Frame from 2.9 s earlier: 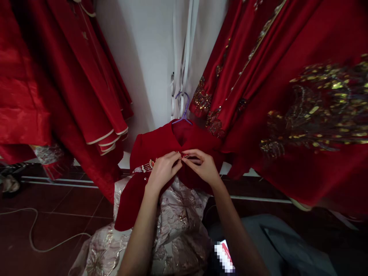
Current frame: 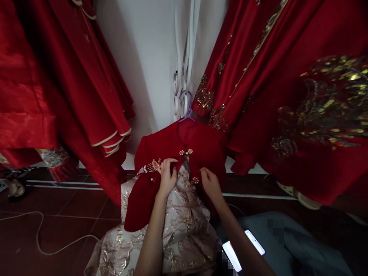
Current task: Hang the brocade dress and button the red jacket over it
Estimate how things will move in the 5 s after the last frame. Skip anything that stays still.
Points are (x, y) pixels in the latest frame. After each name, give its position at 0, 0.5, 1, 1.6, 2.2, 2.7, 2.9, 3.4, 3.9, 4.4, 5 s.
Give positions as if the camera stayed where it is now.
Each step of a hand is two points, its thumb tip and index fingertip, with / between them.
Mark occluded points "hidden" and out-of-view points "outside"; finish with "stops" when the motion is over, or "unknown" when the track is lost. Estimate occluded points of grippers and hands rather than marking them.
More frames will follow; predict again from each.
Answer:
red jacket with flower buttons: (179, 153) (180, 159) stops
left hand: (174, 170)/(178, 163) (166, 164)/(177, 174) (170, 170)/(170, 174) (161, 166)/(156, 161) (156, 166)/(160, 161) (162, 165)/(160, 160) (163, 165)/(160, 160) (163, 166)/(161, 163) (158, 165)/(157, 162) (151, 191)/(153, 179) (165, 191)/(162, 185)
right hand: (201, 172)/(196, 176) (188, 196)/(184, 188) (176, 177)/(178, 171) (185, 174)/(190, 176) (169, 165)/(173, 157) (166, 163)/(169, 158) (167, 162)/(170, 157) (166, 162)/(170, 157) (169, 172)/(173, 161) (186, 192)/(185, 185) (193, 179)/(195, 177)

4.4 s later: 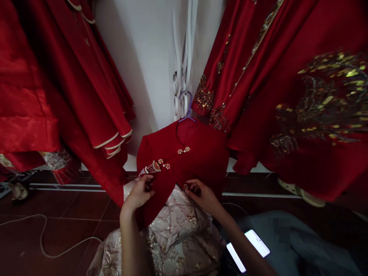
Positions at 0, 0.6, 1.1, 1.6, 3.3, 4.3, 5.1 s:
left hand: (154, 191)/(155, 180) (167, 191)/(164, 185) (172, 190)/(168, 185) (170, 196)/(163, 189) (164, 195)/(163, 192) (173, 179)/(173, 185) (168, 164)/(169, 163)
right hand: (188, 192)/(187, 184) (195, 178)/(197, 177) (175, 184)/(175, 183) (177, 188)/(176, 185) (185, 190)/(183, 187) (175, 195)/(177, 190) (179, 192)/(180, 191)

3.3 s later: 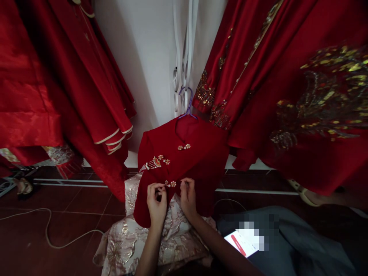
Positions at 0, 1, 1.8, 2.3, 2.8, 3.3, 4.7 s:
red jacket with flower buttons: (181, 161) (181, 161) (181, 160) (183, 160) (184, 159) (186, 159) (140, 180)
pale pink brocade dress: (173, 234) (173, 234) (173, 234) (173, 234) (173, 234) (173, 234) (186, 202)
left hand: (164, 189)/(164, 186) (173, 174)/(173, 180) (169, 160)/(170, 159) (187, 149)/(187, 144) (188, 149)/(186, 146) (188, 145)/(188, 147) (142, 157)/(142, 154)
right hand: (185, 184)/(182, 182) (175, 189)/(177, 185) (179, 186)/(180, 186) (178, 188)/(181, 188) (178, 189)/(180, 188) (194, 163)/(194, 164) (221, 143)/(224, 144)

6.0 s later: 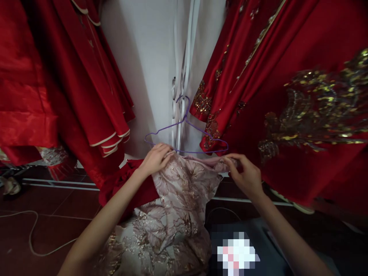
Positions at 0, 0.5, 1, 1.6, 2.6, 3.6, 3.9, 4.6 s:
red jacket with flower buttons: (129, 186) (129, 186) (129, 186) (129, 186) (129, 186) (129, 186) (131, 185) (151, 171)
left hand: (172, 156)/(173, 155) (183, 167)/(184, 168) (183, 169)/(185, 169) (172, 150)/(172, 153) (137, 153)/(139, 153) (146, 152)/(146, 149) (137, 161)/(135, 163) (182, 128)/(173, 130)
right hand: (227, 161)/(226, 157) (244, 148)/(246, 147) (246, 148)/(248, 147) (218, 136)/(216, 134) (219, 133)/(219, 132) (217, 137)/(217, 134) (215, 138)/(214, 137) (214, 142)/(216, 143)

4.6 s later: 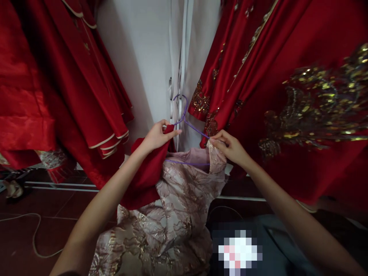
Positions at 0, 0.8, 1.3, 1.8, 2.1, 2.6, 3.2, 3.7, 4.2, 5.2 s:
red jacket with flower buttons: (145, 172) (140, 176) (150, 168) (148, 165) (150, 161) (155, 162) (164, 152) (164, 149) (170, 147) (167, 160)
purple wire hanger: (184, 120) (180, 120) (180, 119) (176, 119) (177, 119) (181, 120) stops
left hand: (179, 128)/(171, 130) (165, 135)/(161, 140) (165, 135)/(160, 140) (161, 135)/(156, 138) (163, 136)/(159, 138) (166, 138)/(162, 140) (166, 136)/(163, 139) (167, 136)/(163, 139) (157, 150)/(156, 146) (173, 158)/(172, 152)
right hand: (212, 141)/(214, 142) (175, 148)/(172, 151) (194, 134)/(191, 126) (238, 139)/(239, 138) (242, 149)/(237, 148) (218, 164)/(219, 163) (226, 183)/(226, 176) (207, 162)/(206, 151) (208, 150)/(210, 144) (179, 155)/(179, 150)

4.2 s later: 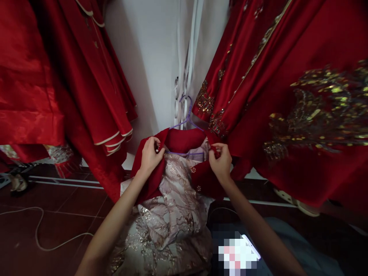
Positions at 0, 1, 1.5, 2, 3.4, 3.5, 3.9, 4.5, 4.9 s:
red jacket with flower buttons: (178, 146) (178, 158) (178, 159) (179, 159) (177, 160) (177, 161) (178, 164) stops
left hand: (162, 149)/(161, 145) (177, 157)/(176, 152) (181, 157)/(181, 156) (184, 157)/(182, 157) (187, 183)/(185, 173) (188, 181)/(184, 172) (172, 173)/(184, 174) (171, 174)/(173, 175) (167, 170)/(160, 167)
right hand: (212, 151)/(215, 145) (184, 155)/(183, 150) (185, 154)/(184, 149) (185, 155)/(184, 146) (224, 166)/(218, 163) (220, 166)/(213, 163) (189, 198)/(179, 191) (179, 178)/(181, 170) (175, 173)/(178, 170)

